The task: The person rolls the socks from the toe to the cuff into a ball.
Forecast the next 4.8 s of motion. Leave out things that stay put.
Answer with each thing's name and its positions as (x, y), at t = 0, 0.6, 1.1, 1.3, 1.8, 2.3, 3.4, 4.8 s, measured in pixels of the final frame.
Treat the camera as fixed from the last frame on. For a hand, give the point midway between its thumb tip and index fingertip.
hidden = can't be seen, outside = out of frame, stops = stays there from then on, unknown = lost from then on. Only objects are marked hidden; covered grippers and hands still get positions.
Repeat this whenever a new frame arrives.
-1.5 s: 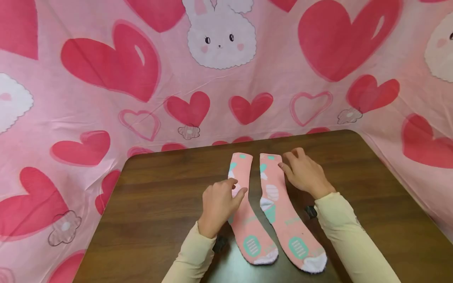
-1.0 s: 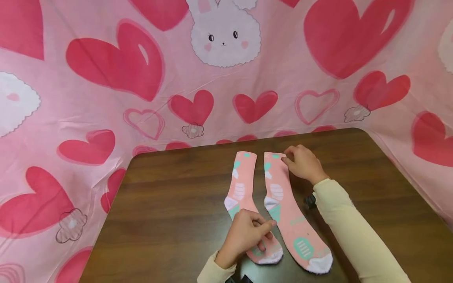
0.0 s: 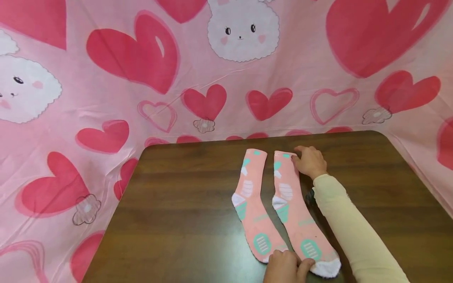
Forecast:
pink patterned sock: (294, 212) (293, 211) (291, 209) (292, 207) (289, 205) (277, 203) (249, 202) (248, 204)
left hand: (315, 273) (310, 266) (305, 255) (304, 254) (299, 252) (285, 251) (252, 248) (251, 252)
right hand: (295, 154) (296, 156) (298, 153) (300, 150) (299, 146) (289, 145) (262, 145) (264, 152)

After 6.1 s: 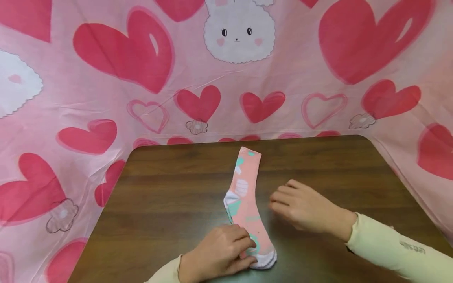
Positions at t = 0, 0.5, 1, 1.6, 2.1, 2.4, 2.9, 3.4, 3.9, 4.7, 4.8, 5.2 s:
left hand: (254, 256) (253, 266) (251, 270) (253, 259) (252, 249) (257, 257) (254, 266) (251, 259) (249, 248) (249, 241) (252, 244) (246, 247)
right hand: (272, 209) (271, 265) (271, 265) (265, 251) (264, 246) (262, 243) (267, 259) (266, 256) (261, 246) (257, 234) (258, 236) (259, 246)

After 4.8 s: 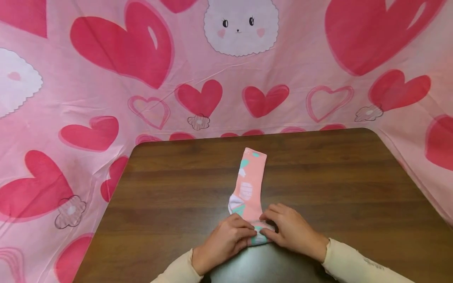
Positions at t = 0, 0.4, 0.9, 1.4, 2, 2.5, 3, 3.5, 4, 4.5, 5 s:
pink patterned sock: (250, 204) (250, 203) (250, 203) (251, 205) (254, 207) (254, 206) (254, 205) (254, 205) (254, 210) stops
pink patterned sock: (248, 205) (249, 205) (248, 205) (249, 206) (254, 208) (254, 207) (253, 207) (254, 207) (254, 210) stops
left hand: (256, 241) (250, 243) (248, 247) (249, 241) (249, 227) (248, 229) (251, 238) (244, 235) (247, 233) (248, 222) (248, 233)
right hand: (262, 232) (263, 242) (263, 244) (263, 239) (262, 230) (260, 228) (262, 237) (262, 238) (259, 233) (261, 222) (258, 225)

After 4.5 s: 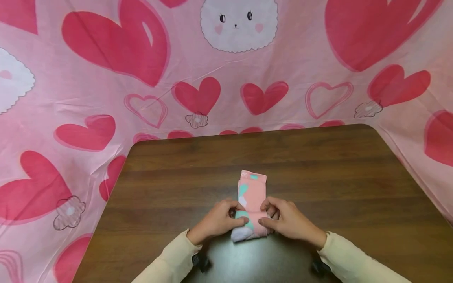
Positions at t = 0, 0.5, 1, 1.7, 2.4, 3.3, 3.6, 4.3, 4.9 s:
pink patterned sock: (252, 212) (252, 212) (251, 211) (253, 212) (253, 217) (254, 216) (254, 215) (254, 218) (252, 222)
pink patterned sock: (252, 212) (252, 212) (251, 211) (253, 212) (253, 217) (254, 216) (254, 215) (254, 218) (252, 222)
left hand: (247, 220) (248, 232) (246, 236) (248, 233) (247, 222) (251, 233) (250, 235) (250, 223) (249, 217)
right hand: (261, 220) (258, 223) (259, 236) (260, 232) (259, 223) (261, 232) (260, 231) (263, 224) (258, 228)

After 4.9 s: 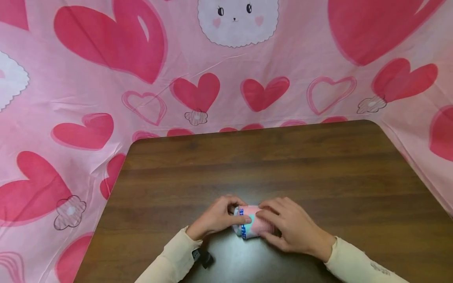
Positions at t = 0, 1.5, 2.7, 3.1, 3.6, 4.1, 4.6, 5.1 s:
pink patterned sock: (253, 221) (261, 196) (271, 188) (272, 189) (273, 193) (269, 206) (270, 223) (277, 201)
pink patterned sock: (253, 221) (261, 196) (271, 188) (272, 189) (273, 193) (269, 206) (270, 223) (277, 201)
left hand: (250, 216) (256, 200) (257, 191) (262, 193) (266, 194) (267, 194) (274, 206) (266, 188)
right hand: (259, 227) (265, 191) (274, 191) (275, 194) (276, 199) (274, 211) (274, 227) (278, 202)

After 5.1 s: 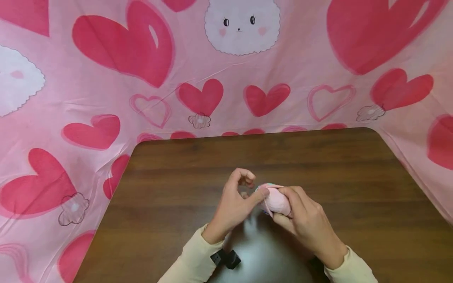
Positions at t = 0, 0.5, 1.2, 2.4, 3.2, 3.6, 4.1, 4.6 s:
pink patterned sock: (275, 200) (280, 192) (283, 191) (283, 180) (272, 182) (257, 180) (266, 178) (270, 171)
pink patterned sock: (275, 200) (280, 192) (283, 191) (283, 180) (272, 182) (257, 180) (266, 178) (270, 171)
left hand: (265, 188) (268, 200) (268, 197) unknown
right hand: (276, 201) (285, 195) (294, 191) (296, 175) (291, 186) (279, 207) (281, 186) (287, 169)

